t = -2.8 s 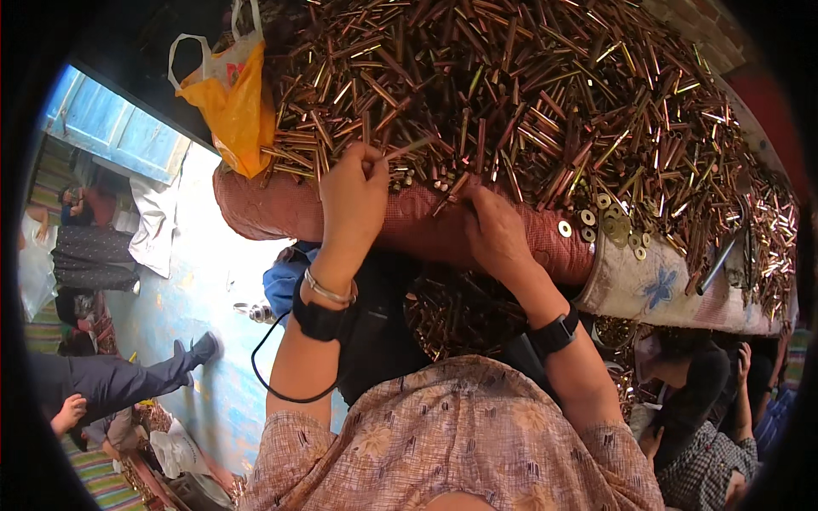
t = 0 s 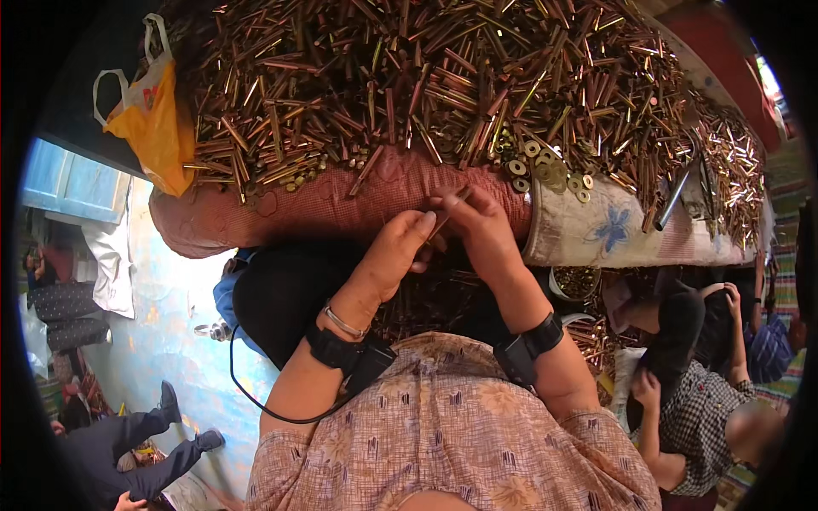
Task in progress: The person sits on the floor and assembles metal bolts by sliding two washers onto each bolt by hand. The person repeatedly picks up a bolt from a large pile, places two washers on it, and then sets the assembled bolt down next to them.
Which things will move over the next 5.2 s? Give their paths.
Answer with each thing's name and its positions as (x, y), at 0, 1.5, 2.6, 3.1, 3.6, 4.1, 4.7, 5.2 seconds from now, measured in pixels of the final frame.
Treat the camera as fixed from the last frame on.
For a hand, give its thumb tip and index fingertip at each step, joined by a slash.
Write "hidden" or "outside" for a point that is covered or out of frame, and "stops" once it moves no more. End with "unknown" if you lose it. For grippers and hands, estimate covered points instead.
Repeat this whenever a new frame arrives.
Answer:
metal bolt: (441, 220) (443, 222) (432, 244) (432, 249) (430, 255) stops
left hand: (431, 214)/(440, 227) (432, 230)/(426, 236) (421, 249)/(414, 258) (420, 255)/(412, 260) (415, 258)/(412, 268) (419, 261)/(410, 268) stops
right hand: (451, 199)/(442, 199) (468, 210)/(463, 198) (457, 226)/(452, 226) (455, 231)/(450, 230) (453, 238)/(448, 240) (452, 231)/(452, 240) (451, 231)/(452, 240) (442, 236)/(442, 239)

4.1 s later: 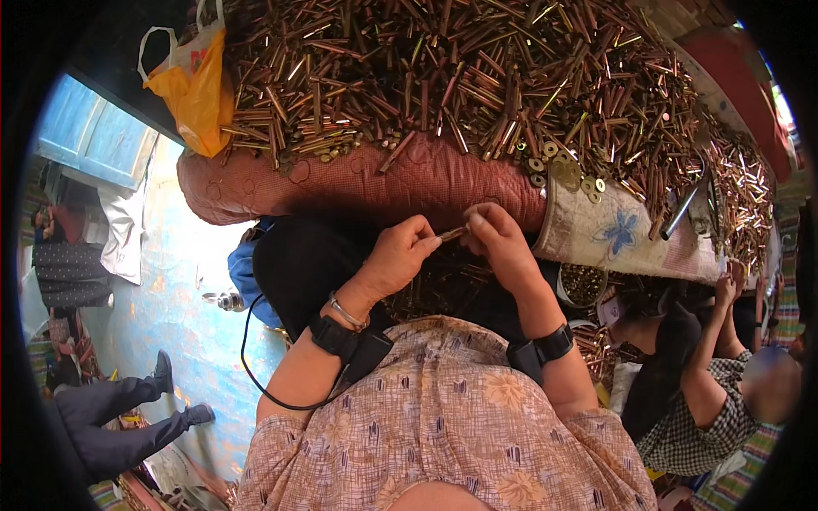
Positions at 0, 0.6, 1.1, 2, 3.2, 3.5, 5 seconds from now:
left hand: (438, 240)/(428, 247) (438, 242)/(430, 247) (437, 247)/(428, 249) (334, 129)/(322, 113) (371, 117)/(361, 92) (368, 76)/(361, 64) (388, 149)/(385, 160)
right hand: (471, 215)/(470, 224) (470, 215)/(470, 224) (462, 220)/(461, 224) (413, 171)/(403, 159) (425, 170)/(425, 154) (422, 172)/(423, 156) (446, 174)/(448, 159)

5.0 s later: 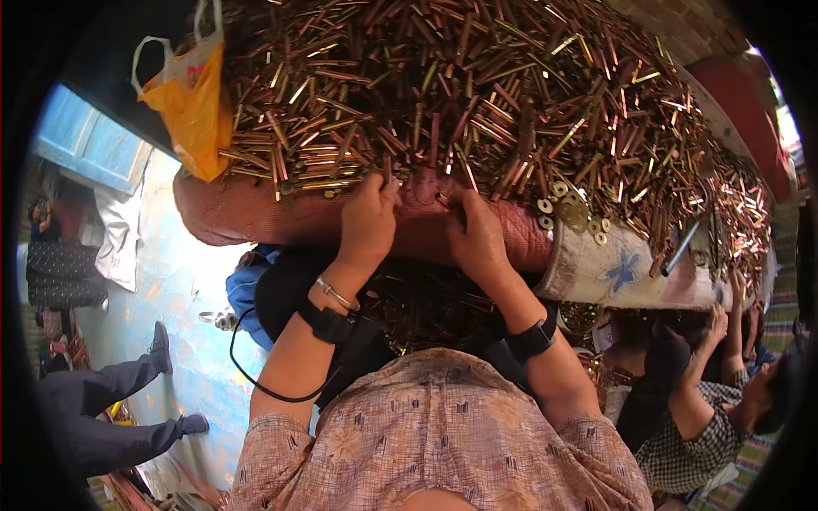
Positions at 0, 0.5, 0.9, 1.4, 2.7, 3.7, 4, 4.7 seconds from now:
metal bolt: (387, 174) (434, 211) (449, 230) (457, 235) (449, 243) (397, 217) (398, 218) (427, 236)
left hand: (395, 185)/(391, 195) (430, 221)/(436, 222) (441, 244)/(448, 244) (444, 248)/(450, 251) (444, 234)/(451, 253) (393, 234)/(397, 240) (394, 233)/(400, 240) (416, 248)/(417, 257)
right hand: (453, 213)/(456, 198) (546, 214)/(550, 201) (537, 211)/(542, 203) (480, 228)/(484, 227) (450, 237)/(448, 238) (407, 188)/(414, 178) (412, 190)/(407, 176) (445, 226)/(440, 212)

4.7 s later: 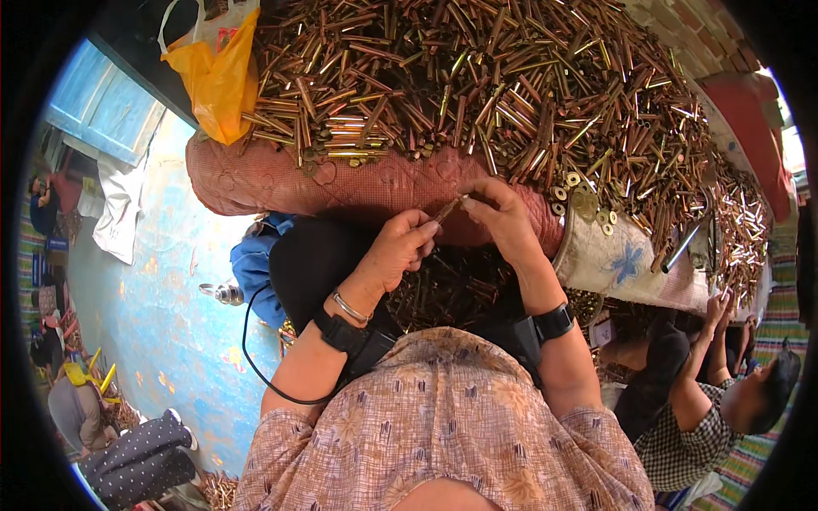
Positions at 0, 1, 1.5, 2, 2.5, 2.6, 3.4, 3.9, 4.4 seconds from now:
metal bolt: (446, 212) (453, 244) (458, 249) (460, 249) (460, 257) (456, 270) hidden hidden hidden
left hand: (435, 222)/(435, 232) (444, 252)/(436, 256) (448, 259)/(440, 259) (450, 258)/(443, 261) (446, 267)/(439, 266) (440, 276)/(435, 272) (532, 133)/(536, 98) (511, 152)/(519, 127) (495, 173)/(499, 148)
right hand: (465, 203)/(460, 190) (468, 225)/(465, 234) (476, 235)/(475, 243) (478, 231)/(476, 242) (477, 232)/(486, 237) (495, 220)/(502, 220) (522, 173)/(532, 154) (519, 188)/(526, 162) (516, 193)/(516, 171)

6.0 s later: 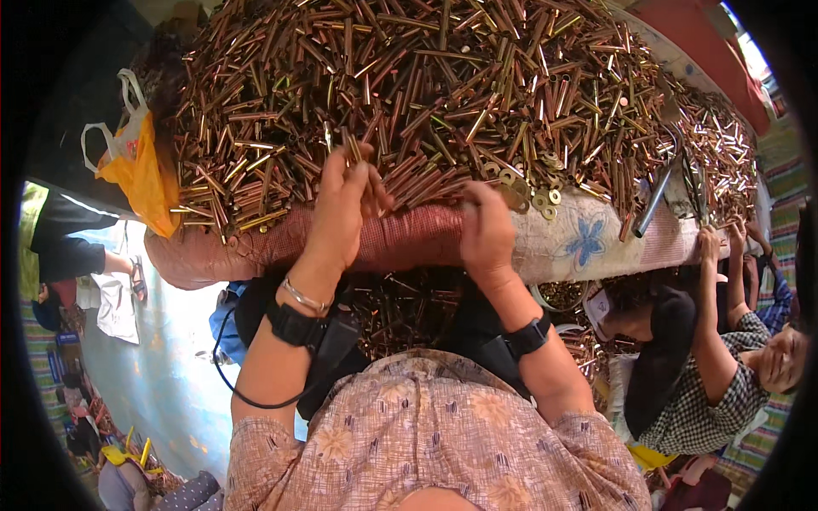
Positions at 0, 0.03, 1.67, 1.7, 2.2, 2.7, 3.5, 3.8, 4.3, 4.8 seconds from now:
metal bolt: (354, 151) (357, 164) (420, 256) (419, 257) (430, 263) (427, 273) (422, 257) stops
metal sleeve tube: hidden hidden hidden hidden (464, 226) (450, 251) (426, 250) stops
metal washer: hidden hidden (440, 244) (435, 248) (431, 260) (433, 269) hidden hidden hidden hidden
left hand: (364, 160)/(369, 150) (364, 175)/(370, 165) (410, 269)/(419, 273) (409, 268)/(419, 273) (419, 276)/(426, 280) (420, 280)/(423, 283) (417, 269)/(423, 277) (421, 274)/(425, 280) (418, 273)/(421, 278) (414, 272)/(416, 279)
right hand: (465, 206)/(466, 186) (478, 204)/(482, 184) (440, 246)/(442, 243) (437, 250)/(438, 246) (472, 210)/(466, 204) (469, 221)/(463, 225) (462, 204)/(472, 195) (453, 200)/(467, 191) (454, 217)/(456, 203) (441, 242)/(439, 229)

